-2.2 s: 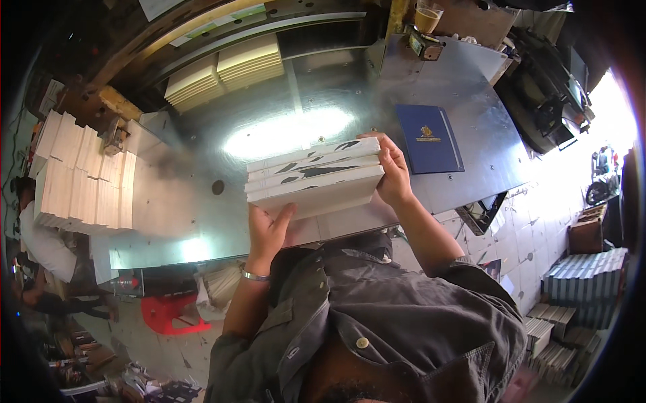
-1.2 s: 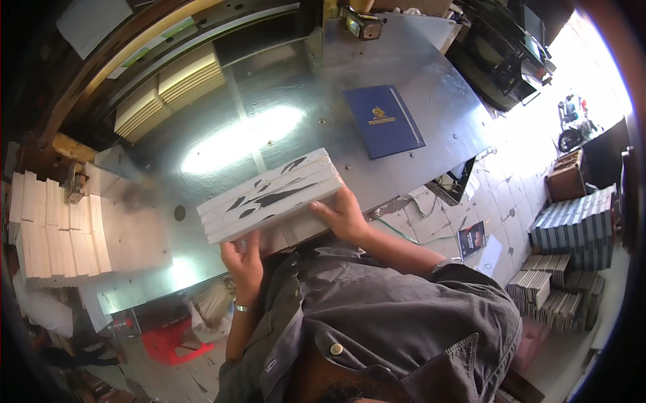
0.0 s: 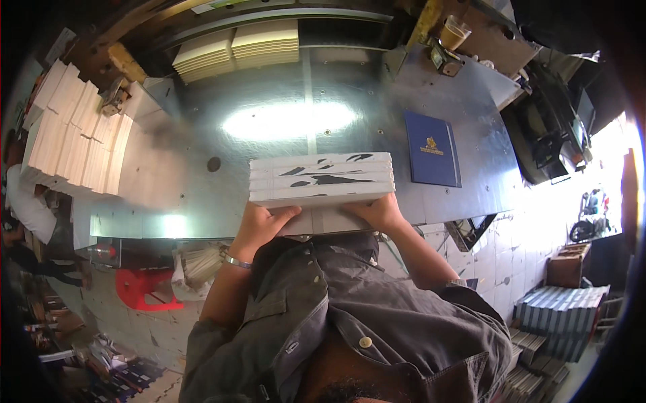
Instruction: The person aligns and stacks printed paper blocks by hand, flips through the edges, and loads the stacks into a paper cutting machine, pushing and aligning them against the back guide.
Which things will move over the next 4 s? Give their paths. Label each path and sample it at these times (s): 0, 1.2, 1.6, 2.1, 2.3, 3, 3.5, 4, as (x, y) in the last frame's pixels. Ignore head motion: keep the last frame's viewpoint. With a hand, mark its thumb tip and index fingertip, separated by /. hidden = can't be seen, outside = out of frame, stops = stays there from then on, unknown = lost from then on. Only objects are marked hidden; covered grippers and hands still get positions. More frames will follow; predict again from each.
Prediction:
stack of white paper book blocks with black-marked spines: (321, 185) (281, 169) (287, 179) (298, 187) (303, 188) (306, 187) (311, 193) (331, 211)
left hand: (298, 207)/(291, 191) (264, 205)/(264, 182) (269, 206)/(258, 184) (279, 210)/(269, 201) (282, 212)/(276, 199) (284, 213)/(278, 196) (291, 234)/(281, 214) (310, 244)/(299, 224)
right hand: (346, 206)/(358, 164) (313, 196)/(340, 156) (327, 201)/(340, 167) (336, 210)/(344, 174) (338, 208)/(345, 172) (340, 206)/(344, 174) (348, 220)/(354, 185) (372, 230)/(376, 211)

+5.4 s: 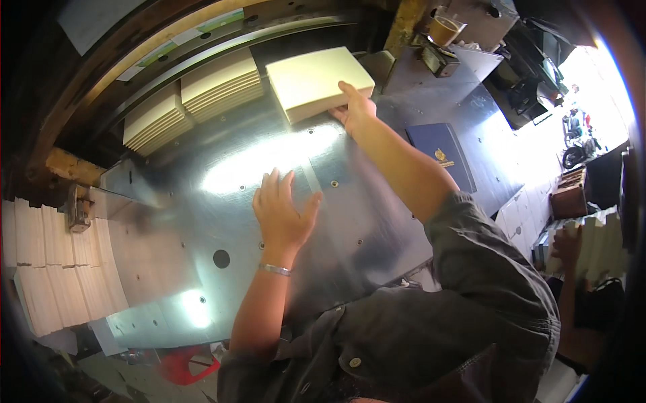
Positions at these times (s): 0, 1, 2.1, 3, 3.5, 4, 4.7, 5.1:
stack of white paper book blocks with black-marked spines: (319, 84) (296, 54) (296, 56) (295, 62) (299, 53) (300, 57) stops
left hand: (316, 196)/(287, 174) (322, 202)/(293, 179) (322, 207)/(296, 180) (210, 86)/(208, 91) (222, 78)/(220, 80) (226, 76)/(219, 82) (221, 77)/(220, 79) (144, 118)/(149, 124)
right hand: (338, 84)/(344, 90) (313, 31)/(318, 55) (322, 28)/(312, 60) (280, 62)/(302, 65) (281, 59)/(309, 57) (292, 57)/(311, 57) (290, 57)/(310, 57) (292, 54)/(308, 50)

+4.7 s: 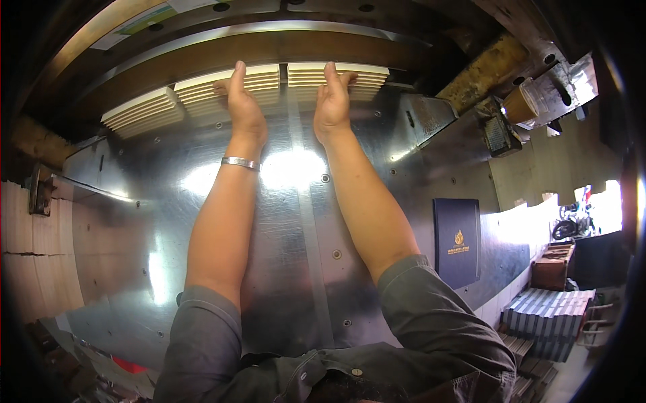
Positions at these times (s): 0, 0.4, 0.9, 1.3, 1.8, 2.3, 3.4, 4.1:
left hand: (236, 67)/(236, 68) (132, 94)/(141, 99) (122, 97)/(136, 90) (123, 94)/(136, 91) (122, 96)/(134, 92) (117, 99)/(138, 90) (226, 77)/(233, 86) (225, 78)/(233, 89)
right hand: (330, 66)/(350, 72) (335, 65)/(352, 64) (345, 67)/(353, 62) (350, 67)/(346, 65) (343, 67)/(352, 62) (339, 66)/(352, 61) (334, 70)/(355, 70) unknown

